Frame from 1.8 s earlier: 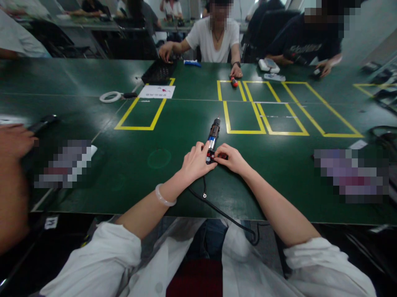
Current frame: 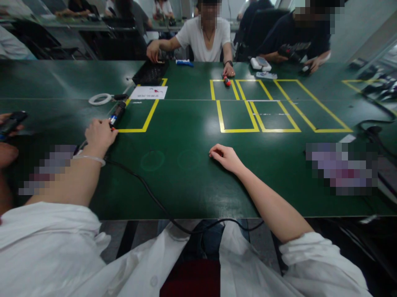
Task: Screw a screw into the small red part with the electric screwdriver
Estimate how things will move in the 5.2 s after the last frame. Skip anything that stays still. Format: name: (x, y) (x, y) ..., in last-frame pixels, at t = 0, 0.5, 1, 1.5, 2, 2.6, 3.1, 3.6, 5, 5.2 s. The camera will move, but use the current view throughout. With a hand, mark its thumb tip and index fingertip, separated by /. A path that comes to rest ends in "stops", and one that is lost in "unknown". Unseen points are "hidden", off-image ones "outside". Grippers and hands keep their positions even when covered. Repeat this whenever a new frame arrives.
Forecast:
left hand: (119, 130)/(110, 124) (131, 116)/(130, 113) (208, 156)/(210, 144) (206, 157)/(206, 158) (209, 157)/(207, 157) (208, 157)/(208, 157) (207, 157)/(207, 157) (208, 158)/(207, 157) (209, 155)/(207, 147) (208, 155)/(208, 151)
right hand: (212, 153)/(210, 155) (211, 154)/(209, 156) (205, 163)/(205, 155) (207, 159)/(205, 155) (207, 159)/(205, 156) (206, 159)/(204, 157) (206, 159)/(204, 157) (206, 160)/(204, 157) (209, 150)/(210, 154) (209, 149)/(210, 153)

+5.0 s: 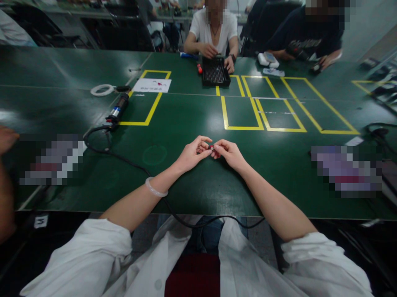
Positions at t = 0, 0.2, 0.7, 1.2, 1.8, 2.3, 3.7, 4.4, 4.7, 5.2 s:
black electric screwdriver with blue label: (118, 110) (118, 110) (118, 110) (118, 107) (138, 114) (203, 130) (213, 132) (181, 124) (144, 116) (117, 107)
left hand: (213, 151)/(211, 143) (212, 151)/(212, 147) (203, 141)/(203, 139) (126, 124)/(112, 111) (147, 132)/(139, 121) (206, 152)/(203, 137) (216, 152)/(211, 136) (183, 141)/(177, 127) (153, 129)/(142, 121) (132, 121)/(116, 115)

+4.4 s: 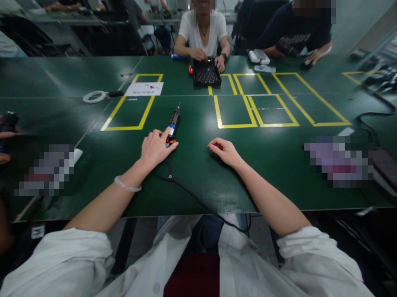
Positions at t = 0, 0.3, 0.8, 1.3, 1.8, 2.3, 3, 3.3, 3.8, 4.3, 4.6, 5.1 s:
black electric screwdriver with blue label: (172, 126) (136, 120) (109, 113) (106, 114) (107, 113) (107, 118) stops
left hand: (177, 143)/(170, 129) (146, 132)/(135, 125) (125, 125)/(109, 121) (123, 127)/(110, 124) (119, 125)/(113, 127) (194, 142)/(197, 133) (206, 162)/(207, 139) (205, 160)/(206, 146) (205, 156)/(203, 152) stops
right hand: (209, 147)/(209, 148) (210, 146)/(209, 148) (209, 147)/(208, 149) (209, 148)/(208, 150) (209, 148)/(208, 151) (209, 148)/(208, 150) (202, 157)/(204, 156) (204, 151)/(207, 151) (203, 151)/(207, 151) (203, 155)/(204, 151) stops

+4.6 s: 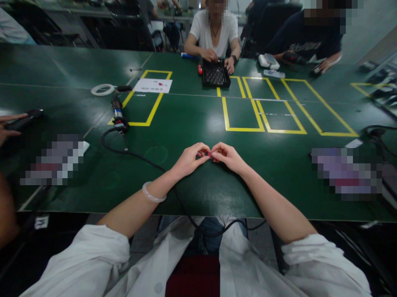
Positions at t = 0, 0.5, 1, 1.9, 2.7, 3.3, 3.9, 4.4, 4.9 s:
black electric screwdriver with blue label: (118, 112) (118, 112) (118, 112) (140, 117) (209, 138) (210, 138) (199, 131) (139, 111) (119, 108)
left hand: (210, 157)/(210, 154) (210, 157)/(209, 153) (170, 128)/(166, 121) (157, 135)/(148, 127) (206, 161)/(207, 142) (207, 158)/(205, 140) (195, 149)/(191, 133) (141, 127)/(130, 117) (124, 123)/(110, 116)

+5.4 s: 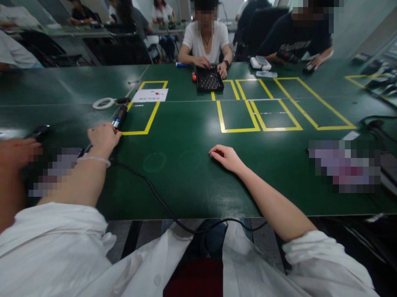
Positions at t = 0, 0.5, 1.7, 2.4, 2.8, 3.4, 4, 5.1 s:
small red part: hidden (152, 126) (206, 156) stops
left hand: (122, 132)/(111, 130) (157, 123)/(158, 122) (207, 160)/(205, 154) (207, 153)/(206, 157) stops
right hand: (211, 154)/(210, 155) (211, 154)/(210, 155) (209, 159)/(207, 154) (208, 156)/(209, 155) (207, 161)/(207, 152) (208, 159)/(207, 155) stops

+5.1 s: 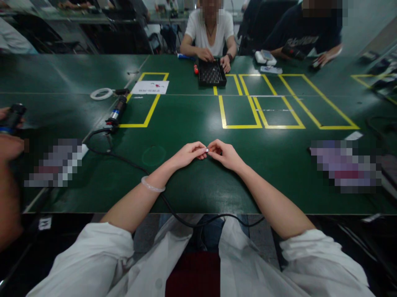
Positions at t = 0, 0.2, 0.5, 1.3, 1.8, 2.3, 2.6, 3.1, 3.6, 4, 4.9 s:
black electric screwdriver with blue label: (117, 112) (117, 112) (117, 112) (117, 112) (117, 112) (122, 112) (159, 122) (203, 133) (209, 132) (210, 131) (177, 123)
left hand: (208, 151)/(207, 151) (208, 155)/(205, 148) (208, 152)/(206, 149) (208, 152)/(209, 150) (146, 127)/(134, 113) (133, 132)/(124, 126) (171, 143)/(164, 131) (204, 157)/(202, 139) (204, 156)/(202, 139) (204, 156)/(204, 138) (171, 144)/(165, 129)

